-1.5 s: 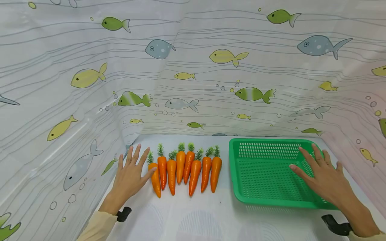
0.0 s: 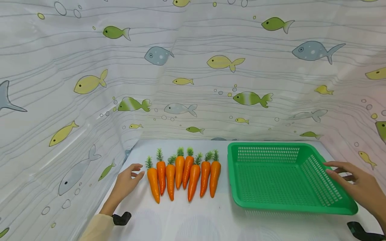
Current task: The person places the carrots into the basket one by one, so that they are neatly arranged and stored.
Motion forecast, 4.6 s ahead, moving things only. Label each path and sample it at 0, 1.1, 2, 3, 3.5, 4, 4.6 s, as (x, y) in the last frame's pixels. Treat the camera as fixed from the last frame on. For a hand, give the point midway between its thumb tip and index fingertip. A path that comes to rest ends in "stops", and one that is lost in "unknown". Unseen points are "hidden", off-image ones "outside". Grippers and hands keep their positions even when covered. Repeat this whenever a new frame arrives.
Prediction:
left hand: (139, 170) (139, 174) (140, 173) (145, 170) (146, 169) (148, 168) (151, 172)
right hand: (324, 169) (327, 171) (330, 172) stops

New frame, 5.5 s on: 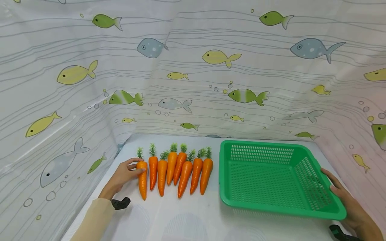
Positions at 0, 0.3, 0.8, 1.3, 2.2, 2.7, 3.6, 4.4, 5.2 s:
orange toy carrot: (142, 179) (142, 175) (151, 167) (161, 161) (189, 155) (210, 157) (236, 159) (260, 166) (283, 180)
left hand: (140, 166) (139, 162) (147, 155) (158, 149) (186, 144) (209, 145) (236, 146) (262, 154) (286, 168)

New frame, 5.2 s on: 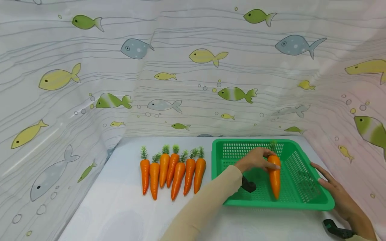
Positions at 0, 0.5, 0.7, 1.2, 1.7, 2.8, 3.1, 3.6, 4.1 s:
orange toy carrot: (274, 175) (280, 182) stops
left hand: (276, 164) (281, 171) (282, 171) (282, 171) (263, 152) (176, 146) (164, 150) (148, 155) (140, 159)

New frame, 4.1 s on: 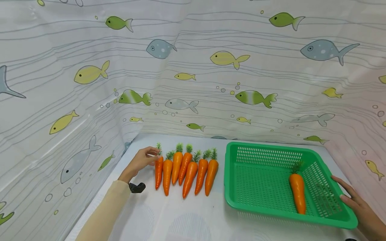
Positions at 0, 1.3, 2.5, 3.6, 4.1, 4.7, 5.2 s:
reddish-orange toy carrot: (159, 172) (158, 172) (165, 162) (193, 159) (212, 159) (232, 160) (250, 161)
left hand: (155, 155) (158, 161) (164, 150) (192, 147) (212, 147) (232, 147) (251, 147)

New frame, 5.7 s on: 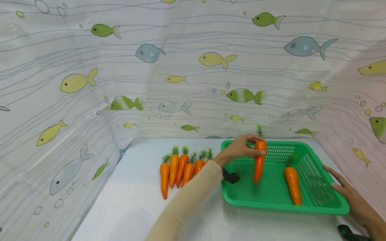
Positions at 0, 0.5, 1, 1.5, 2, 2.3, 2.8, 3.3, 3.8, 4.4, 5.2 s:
reddish-orange toy carrot: (259, 160) (274, 172) (279, 178) (283, 183) stops
left hand: (261, 148) (276, 160) (282, 167) (285, 172) (283, 173) (278, 169) (255, 155) (222, 148) (192, 153) (168, 160) (163, 169)

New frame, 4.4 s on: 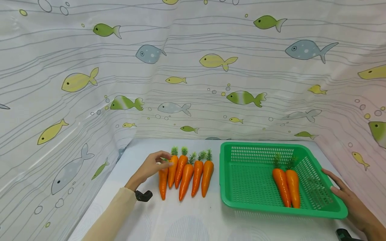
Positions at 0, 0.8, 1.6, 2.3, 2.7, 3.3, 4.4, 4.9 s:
orange toy carrot: (163, 181) (163, 181) (161, 179) (163, 172) (169, 170) (178, 166) (213, 163) (233, 159)
left hand: (168, 161) (162, 170) (161, 168) (163, 159) (168, 158) (178, 153) (213, 148) (234, 146)

